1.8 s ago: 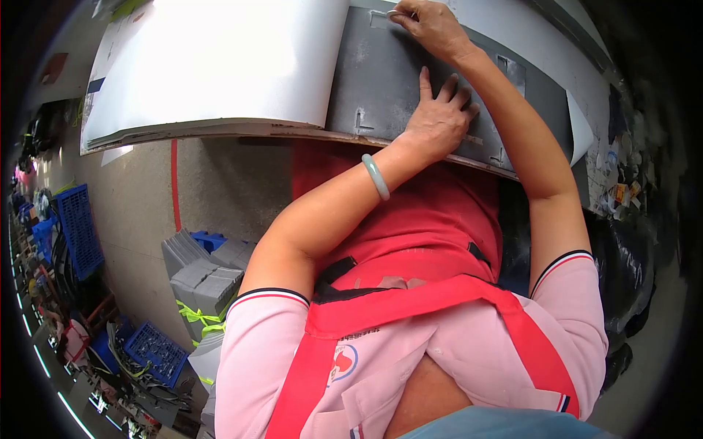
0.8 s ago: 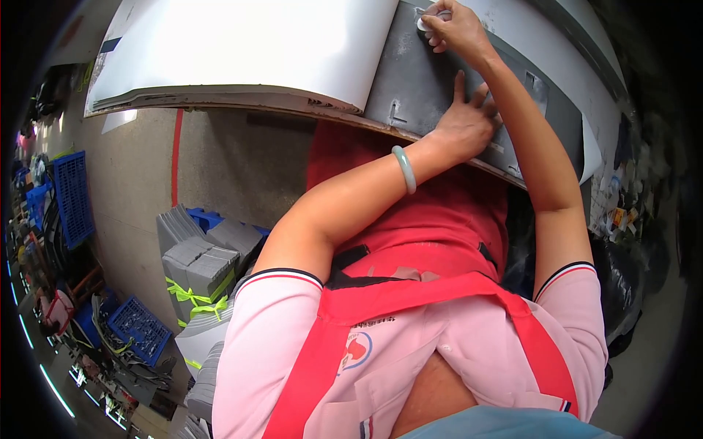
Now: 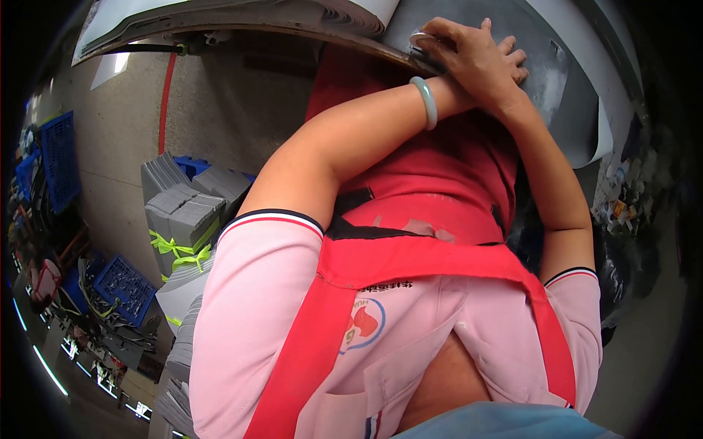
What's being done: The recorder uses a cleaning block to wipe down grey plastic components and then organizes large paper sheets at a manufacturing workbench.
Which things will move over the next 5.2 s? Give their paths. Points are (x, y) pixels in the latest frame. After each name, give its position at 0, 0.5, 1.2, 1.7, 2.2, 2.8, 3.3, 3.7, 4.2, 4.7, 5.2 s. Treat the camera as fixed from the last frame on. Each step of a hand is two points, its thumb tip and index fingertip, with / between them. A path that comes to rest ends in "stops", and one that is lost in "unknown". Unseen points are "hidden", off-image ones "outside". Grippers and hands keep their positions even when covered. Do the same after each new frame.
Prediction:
small white round chalk block: (421, 38) (481, 17) (609, 127) (642, 187) (634, 180) (575, 91) (562, 80) hidden hidden hidden hidden
dark grey slotted plastic template: (483, 44) (483, 44) (518, 56) (619, 103) (606, 81) (498, 42) (489, 51) (479, 61) (476, 63) (474, 59) (475, 57)
large grey sheet with white backing: (580, 104) (580, 104) (474, 84) (463, 27) outside outside outside stops
left hand: (514, 89)/(526, 72) (510, 67)/(518, 54) (532, 163)/(555, 162) (590, 146)/(596, 140) unknown
right hand: (422, 44)/(426, 36) (481, 25)/(479, 22) (605, 99)/(602, 95) (641, 190)/(639, 175) (633, 185)/(626, 164) (577, 95)/(569, 89) (561, 80)/(560, 86) (558, 82)/(557, 85) (557, 81)/(556, 84) (554, 76)/(553, 78) (553, 78)/(557, 84)

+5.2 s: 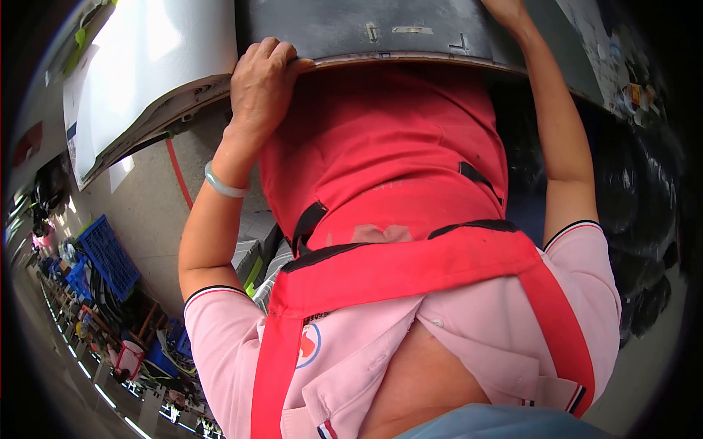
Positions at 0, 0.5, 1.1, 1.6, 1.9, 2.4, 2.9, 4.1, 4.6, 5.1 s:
small white round chalk block: hidden outside (462, 42) (473, 39) (479, 1) outside outside outside outside (303, 49)
dark grey slotted plastic template: (371, 15) (361, 2) stops
left hand: (306, 61)/(290, 56) (400, 7)/(401, 2) (402, 7)/outside unknown
right hand: outside outside (464, 44)/(464, 38) (469, 37)/(469, 28) (474, 2)/outside outside outside outside outside (293, 47)/(302, 44)

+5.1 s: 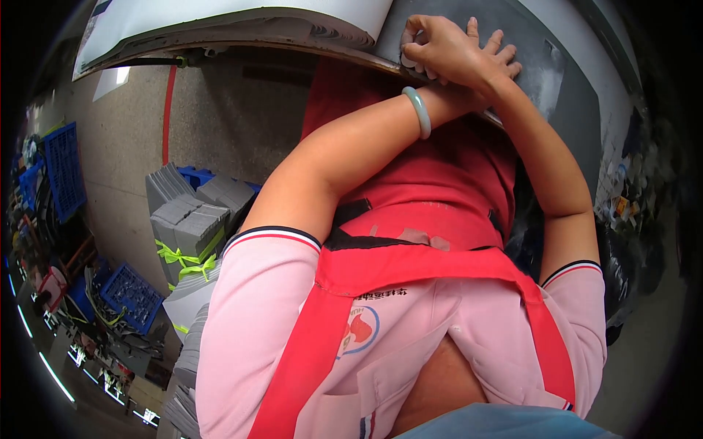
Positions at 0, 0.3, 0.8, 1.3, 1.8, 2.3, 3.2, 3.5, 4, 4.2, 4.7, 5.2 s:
small white round chalk block: (409, 55) (411, 48) (497, 37) (553, 78) hidden hidden (619, 154) (609, 120) (568, 84) (555, 77) (554, 82) hidden
dark grey slotted plastic template: (478, 44) (478, 44) (478, 44) (474, 53) (492, 49) (479, 36) (586, 73) (552, 34) (479, 52) (470, 51) (478, 62) (472, 65)
large grey sheet with white backing: (580, 110) (580, 110) (580, 110) (580, 110) (480, 92) (475, 84) (455, 7) outside outside stops
left hand: (507, 87)/(517, 65) (508, 86)/(518, 64) (502, 69)/(515, 52) (506, 69)/(520, 58) (466, 96)/(477, 81) (484, 97)/(498, 96) unknown
right hand: (403, 48)/(409, 49) (408, 50)/(413, 40) (499, 42)/(493, 37) (554, 80)/(549, 77) (589, 99)/(582, 82) (568, 69)/(561, 63) (615, 157)/(607, 134) (609, 128)/(595, 108) (567, 86)/(561, 83) (554, 80)/(551, 81) (554, 84)/(552, 89) (549, 81)/(549, 86)

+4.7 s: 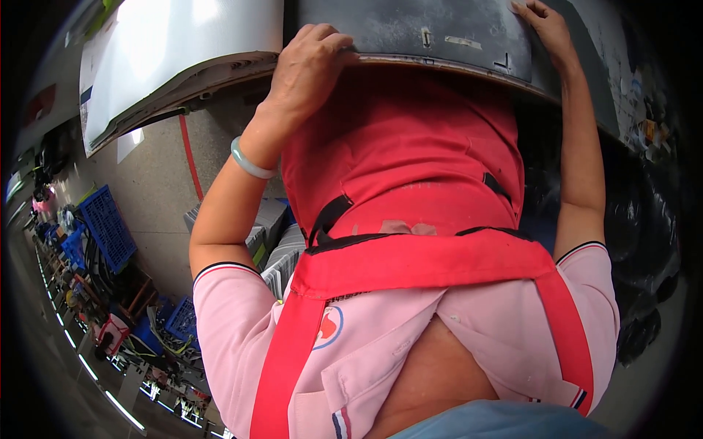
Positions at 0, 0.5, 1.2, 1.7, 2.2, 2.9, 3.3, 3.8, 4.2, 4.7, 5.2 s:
small white round chalk block: (516, 5) hidden hidden hidden (516, 5) (499, 61) (511, 61) (515, 19) outside outside outside
dark grey slotted plastic template: (420, 16) (414, 23) (415, 20) (413, 21) (406, 6) stops
left hand: (351, 54)/(347, 42) (343, 54)/(337, 47) (343, 53)/(336, 47) (341, 55)/(334, 48) (444, 31)/(442, 28) (443, 17)/(447, 1) (442, 17)/(444, 2) (436, 19)/(446, 3) stops
right hand: (517, 7)/(519, 14) (509, 6)/(514, 11) (507, 4)/(511, 8) (504, 3)/(512, 9) (509, 4)/(513, 6) (504, 63)/(502, 57) (507, 61)/(509, 60) (509, 17)/(508, 15) outside outside outside

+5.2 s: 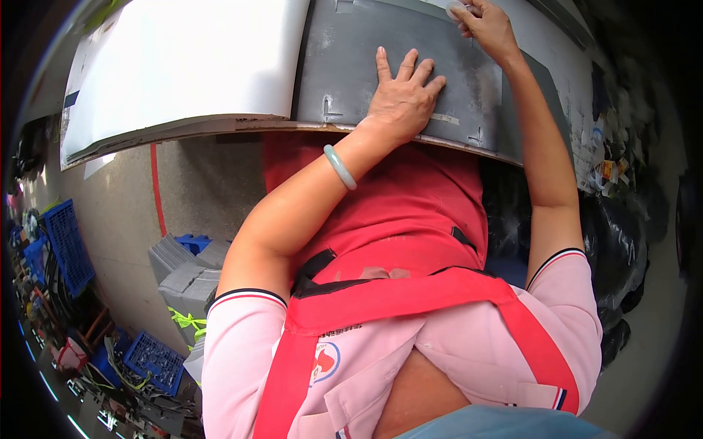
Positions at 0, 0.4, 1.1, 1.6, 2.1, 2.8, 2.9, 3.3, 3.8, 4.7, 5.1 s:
small white round chalk block: (456, 10) outside outside (345, 85) (345, 92) (419, 48) (485, 48) (502, 66) (517, 61) hidden hidden
dark grey slotted plastic template: (406, 68) (406, 68) (406, 68) (406, 68) (406, 68) (406, 68) (406, 68) (415, 77) (439, 64) (435, 73) (447, 78)
large grey sheet with white backing: (547, 104) (547, 104) (547, 104) (547, 104) (547, 104) (547, 104) (547, 104) (547, 104) (424, 105) (423, 109) (432, 113)
left hand: (432, 93)/(442, 78) (439, 98)/(446, 80) (440, 98)/(448, 77) (441, 91)/(446, 70) (447, 99)/(452, 73) (448, 89)/(452, 71) (443, 88)/(448, 75) (434, 88)/(444, 73) (403, 124)/(407, 109) (414, 124)/(418, 112) (420, 124)/(421, 114)
right hand: (455, 10)/(456, 13) outside outside (344, 76)/(350, 74) (339, 99)/(347, 97) (424, 59)/(421, 50) (479, 55)/(482, 53) (505, 69)/(499, 66) (519, 60)/(511, 51) (518, 66)/(509, 57) (513, 65)/(507, 58)

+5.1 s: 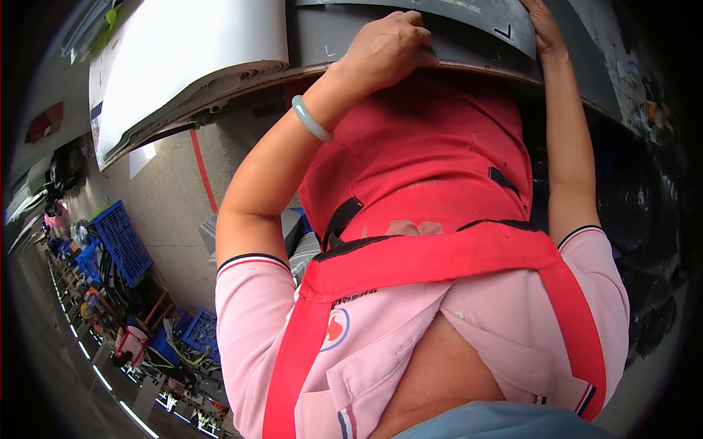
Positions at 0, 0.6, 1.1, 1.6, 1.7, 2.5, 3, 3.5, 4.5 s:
small white round chalk block: hidden hidden hidden (601, 25) (592, 34) (579, 41) outside outside hidden
dark grey slotted plastic template: (445, 7) (441, 10) outside outside outside outside (419, 1) (419, 19) (409, 25)
large grey sheet with white backing: (445, 46) (445, 48) (429, 37) (396, 36) (356, 46) (185, 33) (186, 54) stops
left hand: (427, 54)/(425, 44) (434, 57)/(430, 43) (352, 50)/(375, 26) (572, 50)/(575, 41) (564, 37)/(567, 26) (91, 100)/(93, 105) (112, 125)/(93, 141) (360, 59)/(359, 42) (349, 61)/(348, 52)
right hand: outside outside outside (596, 20)/outside (593, 37)/(573, 16) (578, 44)/(555, 29) outside outside outside

